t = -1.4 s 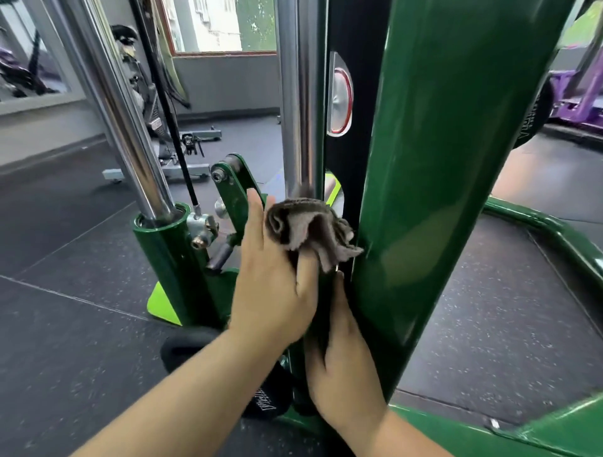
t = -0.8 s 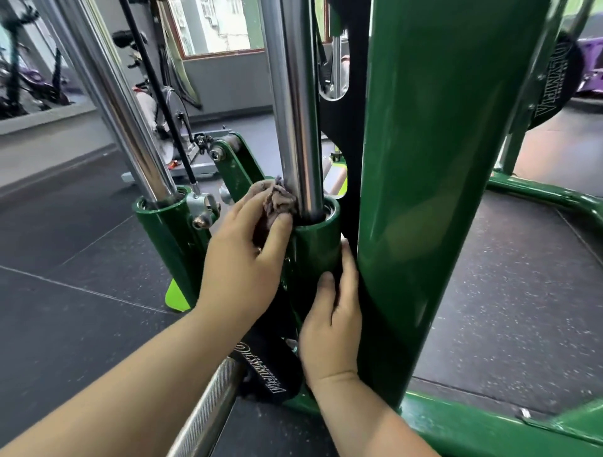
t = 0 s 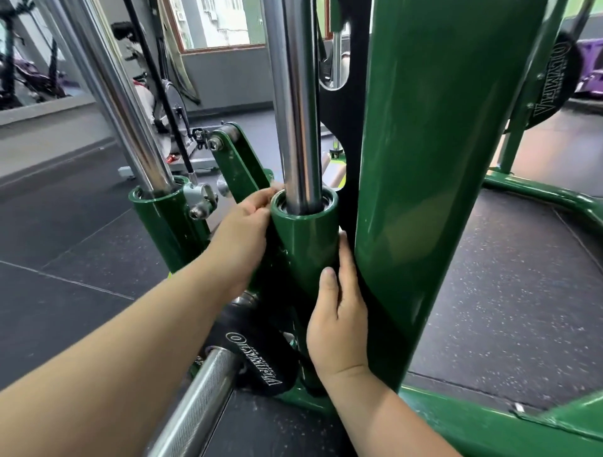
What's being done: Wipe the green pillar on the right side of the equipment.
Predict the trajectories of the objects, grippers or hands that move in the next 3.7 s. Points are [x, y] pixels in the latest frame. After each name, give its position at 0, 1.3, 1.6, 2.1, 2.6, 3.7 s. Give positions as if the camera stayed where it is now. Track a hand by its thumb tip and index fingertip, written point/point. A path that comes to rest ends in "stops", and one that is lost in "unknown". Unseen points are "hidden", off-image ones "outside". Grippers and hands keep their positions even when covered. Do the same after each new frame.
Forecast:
gray-brown cleaning cloth: hidden [311, 288] [297, 269] [313, 310] [330, 336] [327, 357]
left hand: [278, 212]/[300, 196] [274, 263]/[269, 228] [284, 270]/[282, 233] [265, 279]/[276, 217] [265, 287]/[269, 226] [263, 292]/[264, 238]
right hand: [329, 269]/[341, 230] [336, 300]/[332, 286] [310, 270]/[314, 245] [332, 315]/[324, 298] [324, 331]/[323, 316] [317, 357]/[339, 327]

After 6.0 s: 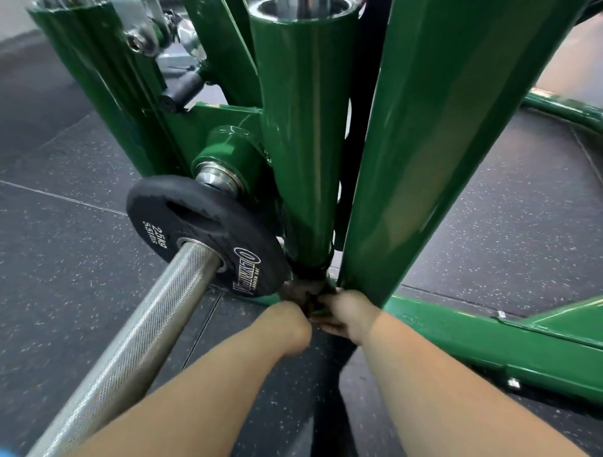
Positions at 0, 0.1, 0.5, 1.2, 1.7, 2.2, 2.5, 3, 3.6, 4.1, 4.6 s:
gray-brown cleaning cloth: [304, 293] [309, 287] [311, 285] [312, 283] [288, 282] [267, 281] [255, 281] [268, 280] [266, 277] [268, 276] [241, 285]
left hand: [303, 317]/[302, 311] [308, 293]/[303, 280] [276, 282]/[273, 285] [299, 289]/[300, 284] unknown
right hand: [318, 299]/[312, 296] [323, 292]/[316, 291] [332, 299]/[333, 300] [341, 317]/[328, 324] [314, 319]/[309, 323] [314, 303]/[306, 303] [304, 307]/[302, 299] [303, 306]/[301, 301] [309, 303]/[308, 299] [312, 309]/[311, 307] [314, 315]/[311, 314]

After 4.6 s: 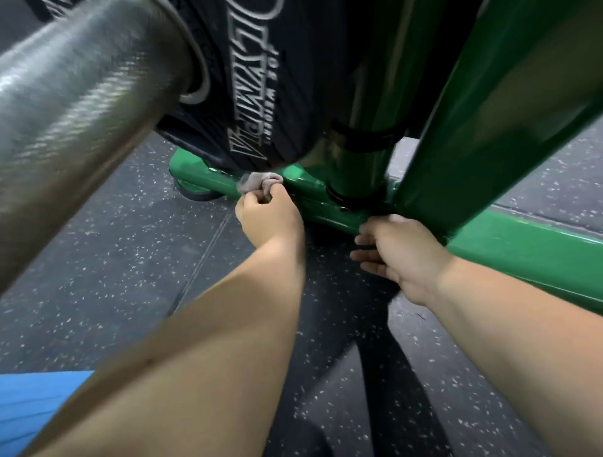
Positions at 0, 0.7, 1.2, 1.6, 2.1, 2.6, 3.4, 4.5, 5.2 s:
gray-brown cleaning cloth: [260, 185] [267, 204] [252, 189] [416, 239] [412, 240] [460, 245] [586, 270] [421, 223] [411, 164]
left hand: [272, 188]/[280, 191] [293, 210]/[290, 198] [264, 186]/[271, 195] [427, 245]/[425, 249] [412, 243]/[419, 245] [431, 251]/[456, 243] [443, 252]/[463, 249] [412, 221]/[408, 207] [401, 159]/[407, 155]
right hand: [361, 227]/[359, 225] [392, 237]/[391, 232] [370, 243]/[366, 239] [458, 264]/[449, 263] [432, 247]/[425, 252] [483, 243]/[464, 234] [598, 290]/[587, 261] [426, 232]/[416, 214] [458, 191]/[461, 205]

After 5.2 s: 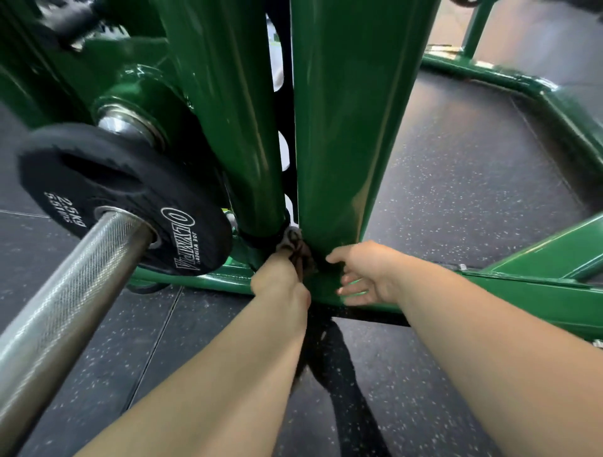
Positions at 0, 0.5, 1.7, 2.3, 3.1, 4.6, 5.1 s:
gray-brown cleaning cloth: [296, 249] [303, 234] outside hidden hidden hidden hidden
left hand: [291, 245]/[291, 245] [302, 223]/[305, 223] outside unknown
right hand: [326, 261]/[335, 267] [344, 245]/[355, 251] [394, 0]/[391, 38] unknown

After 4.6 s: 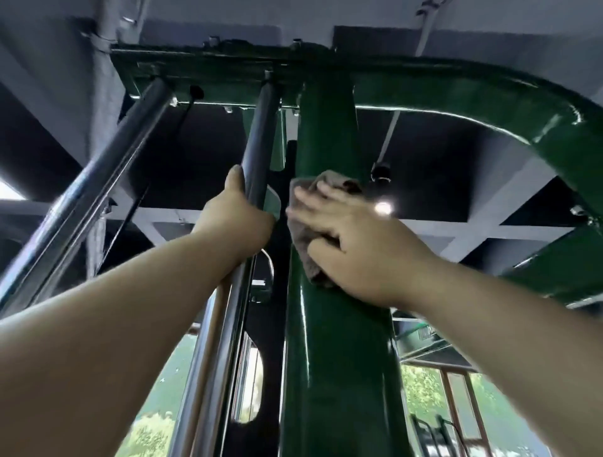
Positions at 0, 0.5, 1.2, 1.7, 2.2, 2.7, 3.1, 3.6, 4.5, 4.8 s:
gray-brown cleaning cloth: [318, 224] [312, 203] [286, 207] [344, 178] [364, 181] [347, 143] [327, 118] [308, 103] [359, 98] [368, 158]
left hand: [266, 216]/[240, 162] [262, 215]/[235, 162] [258, 218]/[231, 159] [259, 214]/[233, 161] [315, 151]/[310, 126] [271, 166]/[254, 161] [273, 168]/[258, 161] [266, 165]/[257, 166] [268, 165]/[260, 163] [265, 165]/[256, 166]
right hand: [310, 226]/[282, 188] [301, 205]/[283, 169] [269, 221]/[278, 241] [334, 164]/[344, 142] [361, 156]/[340, 166] [336, 111]/[337, 129] [314, 116]/[301, 107] [294, 100]/[287, 93] [345, 81]/[343, 95] [365, 107]/[341, 136]

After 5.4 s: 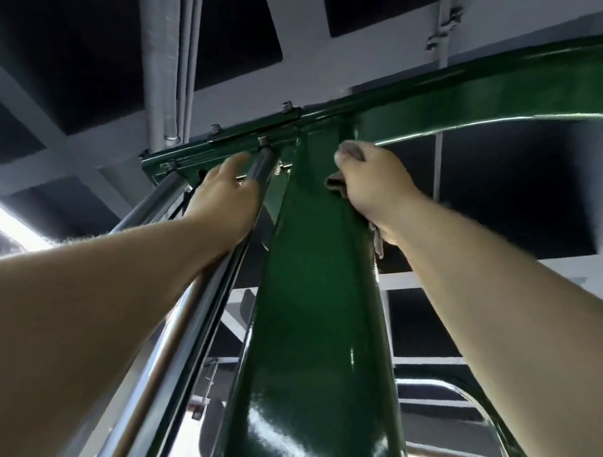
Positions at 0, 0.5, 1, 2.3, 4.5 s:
gray-brown cleaning cloth: [351, 184] [277, 192] [298, 202] [380, 280] hidden
left hand: [256, 181]/[257, 162] [246, 199]/[260, 214] [243, 209]/[251, 199] [298, 218]/[329, 202] unknown
right hand: [333, 150]/[325, 152] [262, 189]/[273, 201] [276, 195]/[298, 208] [339, 216]/[339, 244] [330, 220]/[332, 189]

